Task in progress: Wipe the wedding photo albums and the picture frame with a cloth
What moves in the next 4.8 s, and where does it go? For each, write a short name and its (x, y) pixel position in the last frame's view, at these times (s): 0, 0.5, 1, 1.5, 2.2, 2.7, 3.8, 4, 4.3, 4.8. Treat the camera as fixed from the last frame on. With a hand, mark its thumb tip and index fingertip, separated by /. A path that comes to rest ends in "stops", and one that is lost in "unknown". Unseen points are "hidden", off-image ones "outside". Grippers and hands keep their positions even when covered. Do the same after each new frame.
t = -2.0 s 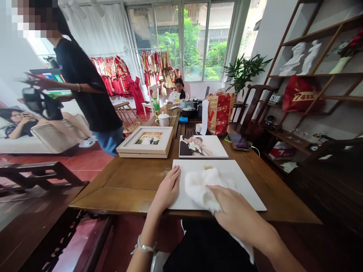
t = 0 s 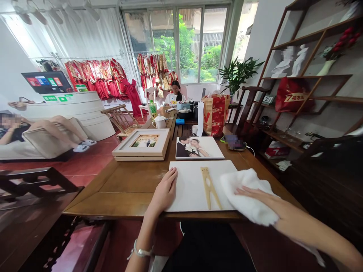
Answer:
white cloth: (247, 194) (235, 184) (230, 169) (233, 199) (213, 169) (217, 180) (205, 176) (196, 200) (205, 192) (188, 163)
right hand: (260, 210)/(237, 191) (246, 208)/(217, 184) (226, 181)/(214, 165) (241, 219)/(220, 198) (214, 193)/(196, 172) (223, 193)/(209, 179) (197, 196)/(187, 174) (195, 232)/(176, 197) (223, 218)/(198, 193) (188, 175)/(179, 173)

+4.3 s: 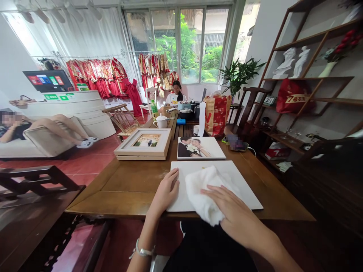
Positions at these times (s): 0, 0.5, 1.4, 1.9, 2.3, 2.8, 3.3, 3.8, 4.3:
white cloth: (208, 191) (191, 162) (238, 170) (249, 190) (235, 166) (248, 192) (232, 182) (241, 180) (221, 189)
right hand: (226, 217)/(201, 193) (191, 174)/(182, 172) (243, 189)/(220, 168) (259, 210)/(237, 187) (237, 181)/(220, 163) (258, 215)/(235, 191) (229, 201)/(211, 176) (238, 195)/(222, 173) (232, 217)/(200, 189)

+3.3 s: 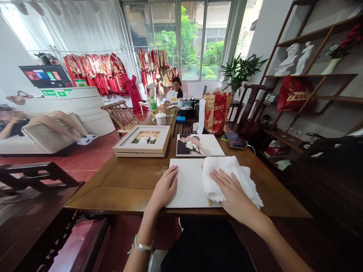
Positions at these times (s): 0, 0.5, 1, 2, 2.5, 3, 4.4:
white cloth: (230, 179) (239, 177) (218, 186) (218, 191) (211, 166) (209, 209) (185, 160)
right hand: (227, 198)/(209, 174) (236, 192)/(220, 171) (229, 214)/(198, 186) (229, 221)/(196, 192) (209, 183)/(195, 164) (231, 253)/(189, 212) (183, 170)/(173, 166)

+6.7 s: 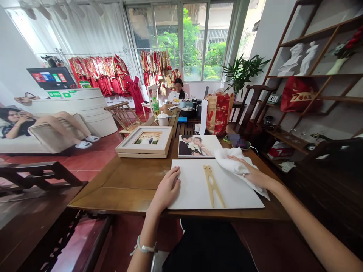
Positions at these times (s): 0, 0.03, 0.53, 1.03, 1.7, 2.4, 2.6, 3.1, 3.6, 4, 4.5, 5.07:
white cloth: (236, 164) (236, 164) (251, 201) (228, 167) (233, 172) (229, 206) (222, 174) (221, 193) (212, 170) (206, 212) (203, 185) (205, 175)
right hand: (238, 172)/(228, 157) (239, 174)/(227, 158) (264, 219)/(241, 196) (230, 183)/(212, 164) (227, 179)/(216, 164) (253, 232)/(215, 211) (229, 188)/(208, 173) (232, 225)/(198, 194) (210, 186)/(196, 167) (210, 251)/(182, 210) (201, 209)/(185, 182) (205, 184)/(195, 176)

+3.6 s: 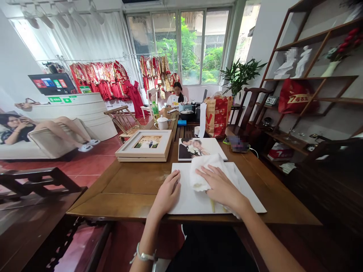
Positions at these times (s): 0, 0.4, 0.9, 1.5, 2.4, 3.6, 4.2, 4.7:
white cloth: (212, 173) (208, 217) (203, 189) (206, 179) (243, 180) (232, 166) (236, 191) (229, 179)
right hand: (210, 189)/(196, 171) (213, 258)/(183, 215) (202, 214)/(186, 186) (205, 187)/(195, 180) (250, 192)/(232, 177) (235, 179)/(218, 162) (246, 208)/(220, 184) (234, 196)/(212, 174)

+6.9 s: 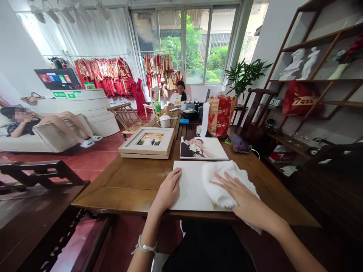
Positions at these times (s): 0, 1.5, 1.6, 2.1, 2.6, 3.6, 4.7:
white cloth: (227, 184) (207, 207) (212, 202) (212, 199) (213, 195) (248, 206) (242, 191)
right hand: (238, 205)/(211, 183) (211, 241)/(182, 204) (224, 236)/(189, 203) unknown

